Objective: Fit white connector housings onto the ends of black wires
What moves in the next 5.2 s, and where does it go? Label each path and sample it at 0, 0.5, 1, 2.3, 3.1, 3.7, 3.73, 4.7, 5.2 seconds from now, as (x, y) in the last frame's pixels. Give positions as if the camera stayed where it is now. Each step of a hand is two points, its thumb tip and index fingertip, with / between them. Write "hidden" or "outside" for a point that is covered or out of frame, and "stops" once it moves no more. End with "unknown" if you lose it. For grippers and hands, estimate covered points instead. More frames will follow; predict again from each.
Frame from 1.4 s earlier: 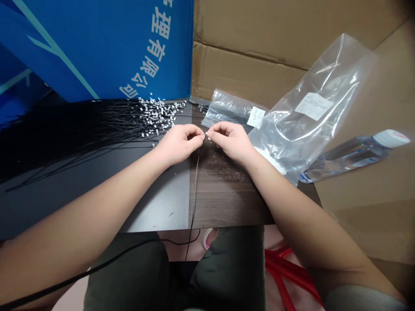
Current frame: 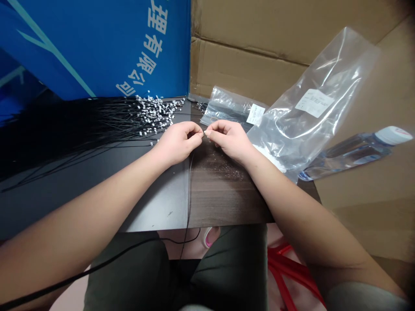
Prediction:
thin black wire: (191, 190) (189, 191) (191, 192) (191, 191) (189, 190) (188, 190) (188, 190) (170, 179) hidden
small white connector housing: (205, 132) (204, 131) (204, 130) (205, 130) (205, 131) (204, 131) (204, 131) (203, 142) hidden
left hand: (202, 136)/(201, 141) (200, 134)/(200, 137) (202, 134)/(200, 138) (204, 136)/(202, 141) (203, 136)/(202, 140) (204, 137)/(202, 139) (204, 137)/(202, 139) (204, 142)/(201, 145) (111, 94)/(109, 89)
right hand: (206, 134)/(208, 136) (204, 133)/(208, 136) (204, 131)/(208, 134) (204, 130)/(208, 134) (205, 130)/(210, 134) (205, 132)/(209, 135) (205, 132)/(208, 135) (219, 118)/(222, 123) (227, 108)/(226, 115)

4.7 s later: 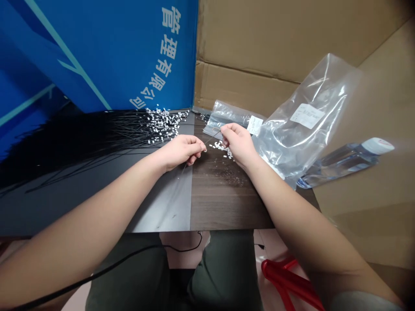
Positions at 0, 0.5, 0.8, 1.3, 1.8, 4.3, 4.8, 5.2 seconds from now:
thin black wire: hidden hidden hidden hidden (213, 118) (225, 151) (232, 154) (233, 146)
left hand: (207, 150)/(204, 153) (127, 108)/(125, 103) (206, 164)/(203, 164) (242, 192)/(229, 192) (244, 190)/(230, 190) unknown
right hand: (221, 128)/(223, 133) (227, 120)/(227, 126) (222, 130)/(222, 133) (193, 127)/(193, 123) (200, 114)/(200, 115) (217, 127)/(220, 126) (223, 119)/(226, 120) (233, 119)/(235, 118)

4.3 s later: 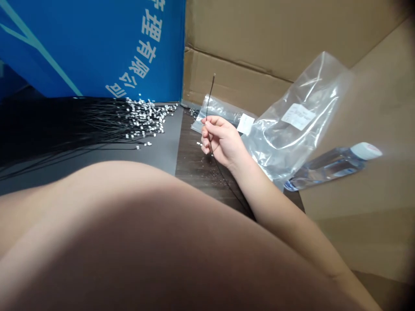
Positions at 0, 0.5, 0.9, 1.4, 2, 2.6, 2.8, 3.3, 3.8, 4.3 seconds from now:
thin black wire: (211, 151) (219, 154) (221, 146) (219, 146) (215, 148) (213, 158) (217, 170) (214, 182) (210, 184) (212, 189)
small white connector housing: hidden hidden hidden hidden (192, 128) (185, 134) (185, 138) (185, 134) stops
right hand: (203, 124)/(207, 122) (210, 116)/(214, 116) (222, 116)/(224, 114) (216, 119)/(218, 117) (207, 122)/(211, 125) (199, 123)/(199, 125) (198, 124)/(200, 128) (190, 128)/(189, 136) (189, 124)/(190, 137) (190, 124)/(189, 137)

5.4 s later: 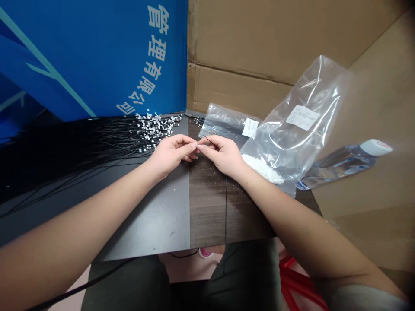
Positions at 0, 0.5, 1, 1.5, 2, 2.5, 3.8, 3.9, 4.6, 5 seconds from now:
small white connector housing: (197, 143) (197, 145) (196, 146) (193, 141) (191, 138) (190, 135) (193, 138) (192, 137) (188, 135) (187, 134)
left hand: (201, 146)/(197, 147) (201, 145)/(196, 151) (199, 149)/(196, 151) (194, 143)/(191, 145) (193, 140)/(189, 143) (192, 137)/(188, 141) (194, 138)/(192, 142) (194, 137)/(191, 142) (190, 135)/(188, 141) (190, 134)/(188, 139)
right hand: (198, 148)/(198, 149) (199, 148)/(199, 149) (197, 148)/(201, 150) (203, 132)/(208, 141) (198, 144)/(204, 146) (196, 148)/(200, 148) (194, 150)/(196, 154) (194, 150)/(197, 154) (210, 143)/(211, 145) (210, 138)/(207, 141)

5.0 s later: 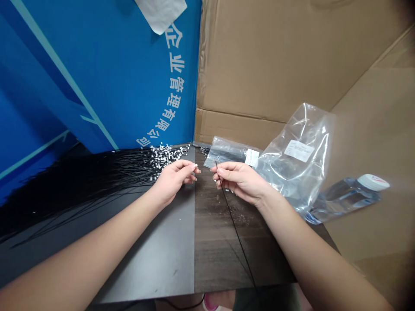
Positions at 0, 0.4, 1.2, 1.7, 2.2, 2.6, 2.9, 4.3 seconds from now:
thin black wire: (235, 227) (235, 228) (238, 227) (246, 231) (215, 234) (215, 247) (208, 248) (226, 248)
small white connector housing: (196, 165) (196, 166) (199, 168) (199, 168) (212, 185) (217, 196) (216, 197) (204, 174)
left hand: (199, 165)/(196, 169) (198, 165)/(195, 170) (200, 169)/(198, 173) (201, 169)/(199, 173) (212, 186)/(212, 189) (220, 196)/(217, 200) (219, 198)/(217, 202) (207, 175)/(202, 177)
right hand: (217, 171)/(214, 172) (219, 179)/(217, 180) (210, 178)/(207, 179) (231, 182)/(225, 182) (213, 172)/(218, 174) (207, 178)/(209, 178) (212, 177)/(209, 177) (205, 181)/(208, 184)

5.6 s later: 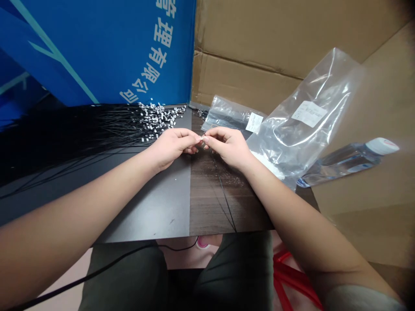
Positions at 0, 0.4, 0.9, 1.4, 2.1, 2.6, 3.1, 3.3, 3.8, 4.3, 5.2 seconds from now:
right hand: (203, 139)/(204, 142) (203, 139)/(204, 142) (201, 138)/(205, 142) (195, 148)/(199, 151) (197, 149)/(200, 151) (198, 149)/(203, 152) stops

